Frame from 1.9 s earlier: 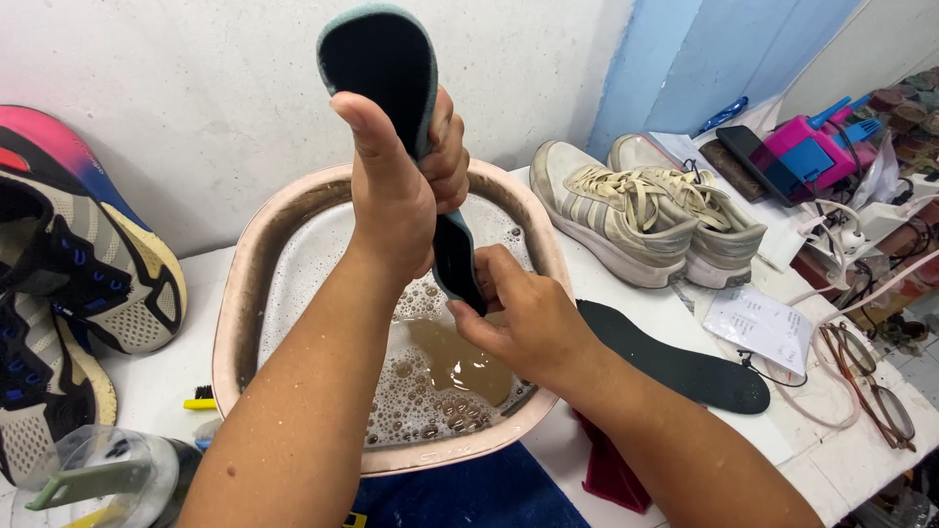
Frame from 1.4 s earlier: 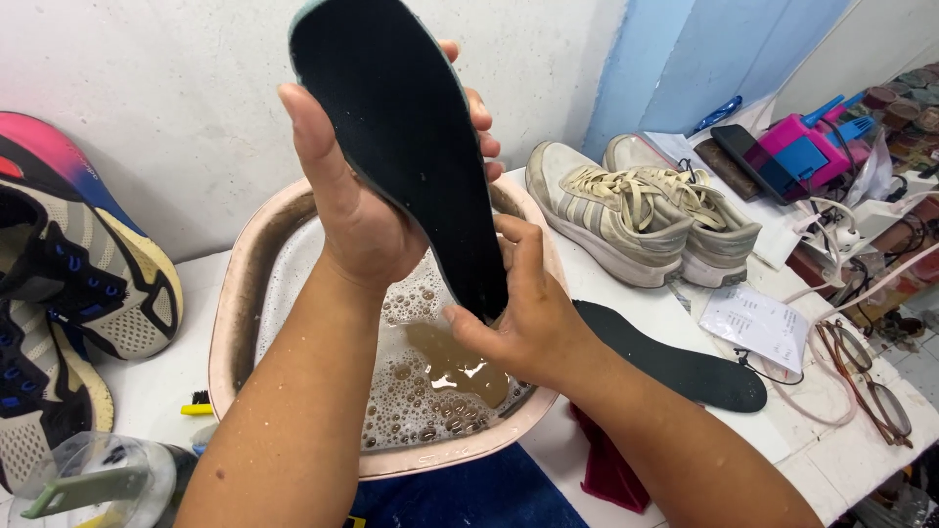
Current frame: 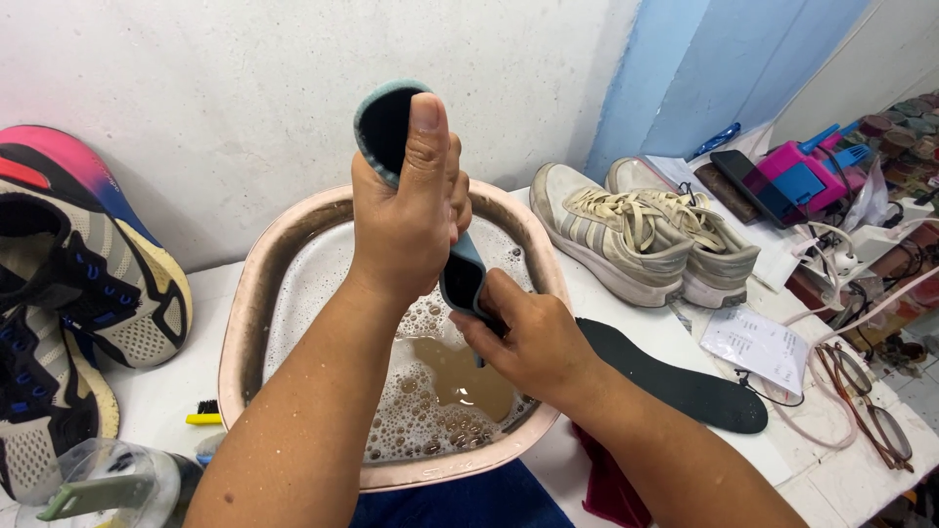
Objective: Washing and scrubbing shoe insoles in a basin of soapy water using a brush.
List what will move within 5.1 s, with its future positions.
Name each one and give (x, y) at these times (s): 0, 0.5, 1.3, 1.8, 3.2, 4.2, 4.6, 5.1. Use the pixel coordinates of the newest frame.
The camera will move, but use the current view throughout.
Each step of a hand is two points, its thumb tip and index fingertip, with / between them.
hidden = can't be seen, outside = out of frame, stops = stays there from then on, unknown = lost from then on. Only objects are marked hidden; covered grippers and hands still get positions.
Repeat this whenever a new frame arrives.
black insole with teal edge: (425, 210) (458, 202) (456, 230) (489, 206) (389, 177) (431, 204) (431, 182) (434, 197)
left hand: (433, 104)/(425, 192) (413, 154)/(476, 94) (413, 153)/(466, 196) (484, 175)/(547, 195) (303, 109)/(433, 98) (426, 165)/(492, 126) (388, 136)/(479, 117) (468, 141)/(438, 215)
right hand: (456, 321)/(492, 316) (452, 325)/(492, 250) (469, 305)/(468, 284) (467, 299)/(475, 258) (393, 100)/(394, 147) (502, 268)/(431, 305) (495, 214)/(439, 318) (493, 227)/(458, 317)

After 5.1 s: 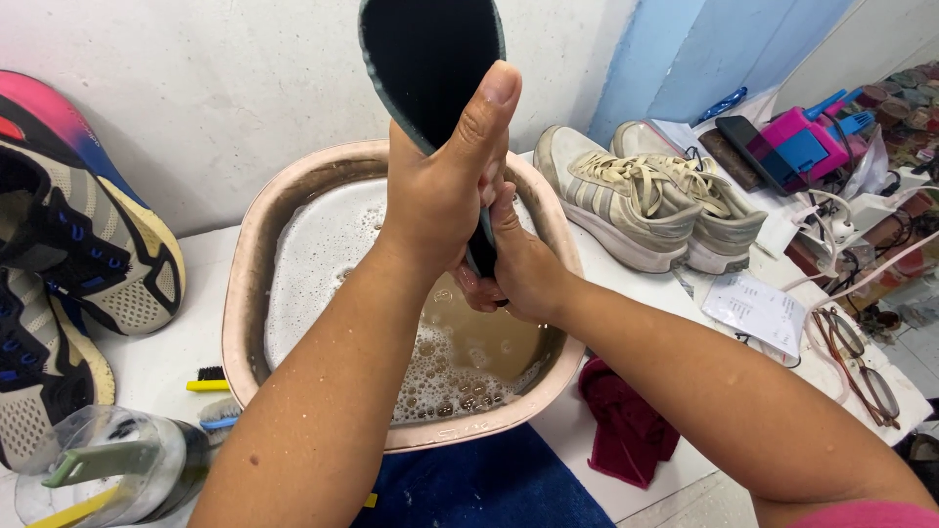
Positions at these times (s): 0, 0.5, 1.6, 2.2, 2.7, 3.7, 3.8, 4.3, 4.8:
black insole with teal edge: (458, 147) (456, 151) (418, 152) (419, 159) (424, 153) (391, 139) (392, 138) (392, 138) (404, 144)
left hand: (511, 75)/(470, 162) (515, 79)/(467, 150) (295, 34)/(454, 50) (413, 25)/(415, 112) (431, 29)/(418, 120) (354, 14)/(394, 95) (365, 13)/(395, 100) (365, 17)/(382, 115) (382, 16)/(398, 122)
right hand: (513, 184)/(473, 279) (514, 190)/(476, 283) (469, 181)/(399, 194) (460, 188)/(441, 268) (462, 190)/(450, 264) (463, 192)/(445, 260) (457, 192)/(449, 255) (445, 191)/(459, 254) (450, 184)/(463, 253)

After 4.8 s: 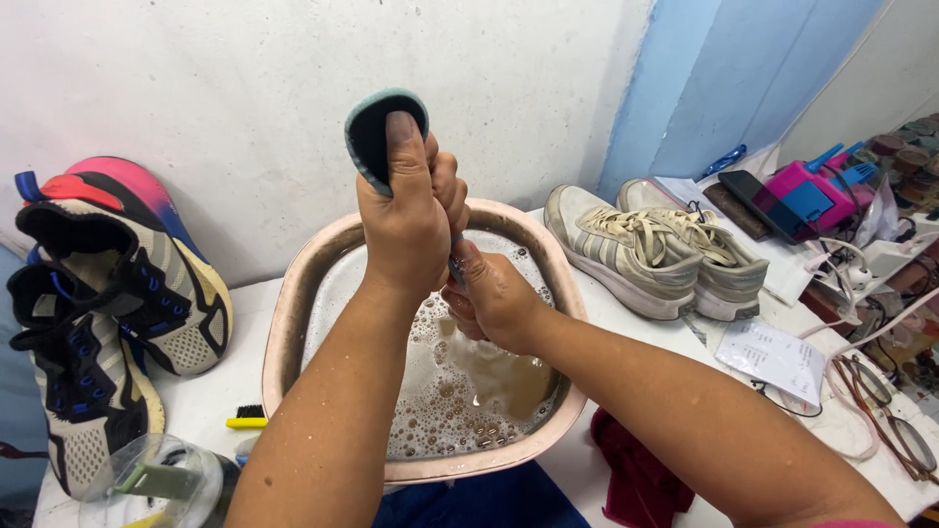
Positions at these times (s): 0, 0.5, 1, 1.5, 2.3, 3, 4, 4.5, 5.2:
black insole with teal edge: (420, 205) (444, 173) (427, 173) (443, 167) (401, 173) (435, 191) (396, 170) (384, 173) (426, 176)
left hand: (401, 117)/(413, 190) (477, 187)/(485, 165) (428, 134)/(462, 160) (447, 132)/(473, 200) (310, 143)/(439, 143) (362, 147)/(470, 141) (362, 138)/(434, 133) (340, 131)/(426, 134) (425, 147)/(468, 169)
right hand: (460, 236)/(472, 295) (507, 225)/(460, 282) (455, 235)/(452, 268) (454, 262)/(451, 282) (477, 344)/(491, 350) (442, 159)/(431, 172) (467, 336)/(490, 357) (467, 215)/(447, 227) (446, 251)/(457, 292)

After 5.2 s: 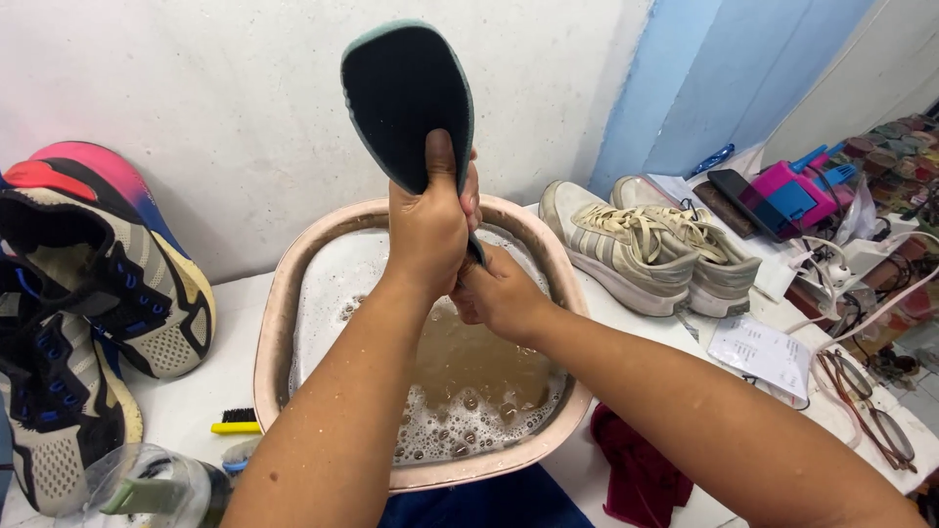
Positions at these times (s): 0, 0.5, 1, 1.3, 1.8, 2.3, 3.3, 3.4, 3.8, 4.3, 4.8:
black insole with teal edge: (433, 169) (442, 166) (402, 156) (430, 168) (430, 181) (438, 182) (426, 183) (428, 182) (430, 180) stops
left hand: (434, 138)/(479, 162) (439, 139)/(484, 189) (396, 116)/(450, 158) (383, 128)/(477, 142) (356, 139)/(461, 136) (367, 136)/(485, 154) (421, 140)/(470, 146) (424, 141)/(467, 144) (458, 159)/(481, 170) (476, 176)/(490, 152) (457, 158)/(467, 134)
right hand: (449, 247)/(460, 289) (461, 262)/(463, 296) (461, 321)/(470, 322) (488, 333)/(504, 357) (494, 227)/(465, 255) (478, 276)/(485, 302) (536, 393)/(526, 398) (537, 395)/(528, 403) (532, 394)/(525, 403) stops

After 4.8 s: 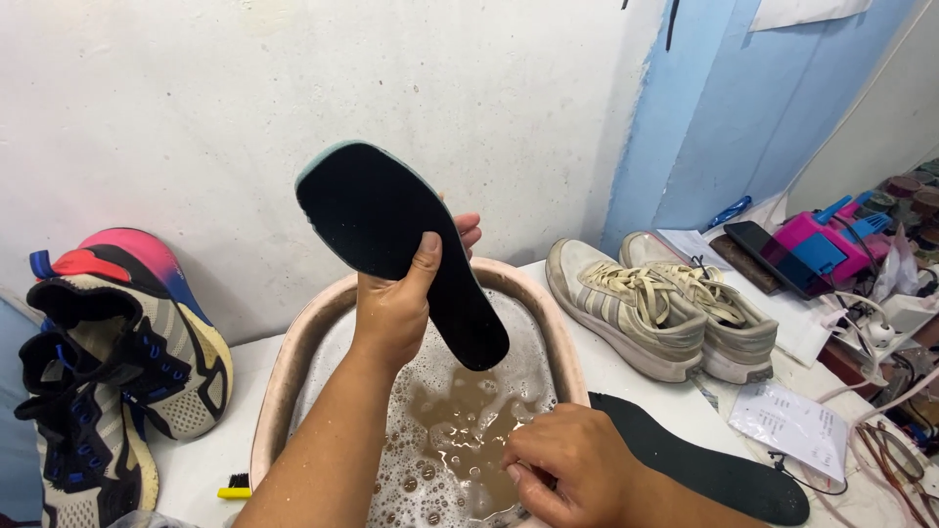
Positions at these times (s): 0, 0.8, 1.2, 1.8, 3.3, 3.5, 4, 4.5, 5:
black insole with teal edge: (417, 252) (400, 253) (397, 258) (400, 276) (434, 282) (412, 261) (441, 199) (420, 238) (56, 465)
left hand: (434, 236)/(448, 210) (405, 226)/(427, 205) (398, 226)/(433, 220) (400, 231)/(434, 248) (444, 245)/(483, 263) (418, 228)/(457, 231) (471, 251)/(476, 241) (392, 219)/(416, 223) (24, 493)/(238, 467)
right hand: (518, 468)/(517, 474) (513, 465)/(508, 474) (512, 467)/(507, 470) (515, 431)/(517, 439) (474, 346)/(484, 389) (458, 361)/(452, 373) (473, 313)/(471, 367) (500, 459)/(503, 452) (522, 472)/(530, 479)

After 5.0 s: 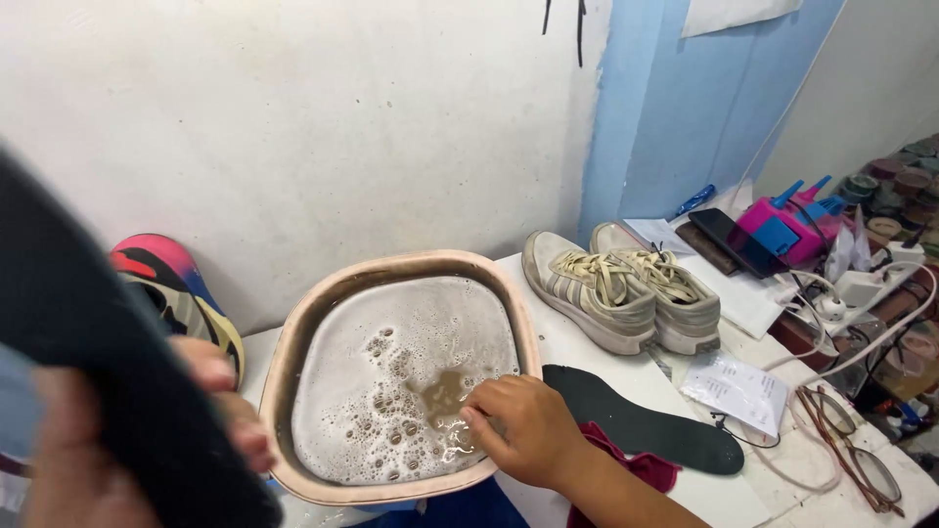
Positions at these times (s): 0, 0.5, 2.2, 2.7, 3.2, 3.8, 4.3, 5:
black insole with teal edge: (110, 367) (227, 511) hidden (279, 477) (260, 496) outside outside outside
maroon cloth: (634, 472) (634, 472) (634, 472) (634, 472) (634, 472) (634, 472) (609, 456) (605, 440)
left hand: (92, 380)/(230, 383) outside unknown
right hand: (466, 414)/(476, 422) (348, 495)/(330, 477) (347, 341)/(332, 338) (369, 409)/(340, 393) (454, 383)/(430, 382) (514, 443)/(492, 414) (569, 506)/(558, 447) (592, 488)/(583, 449)

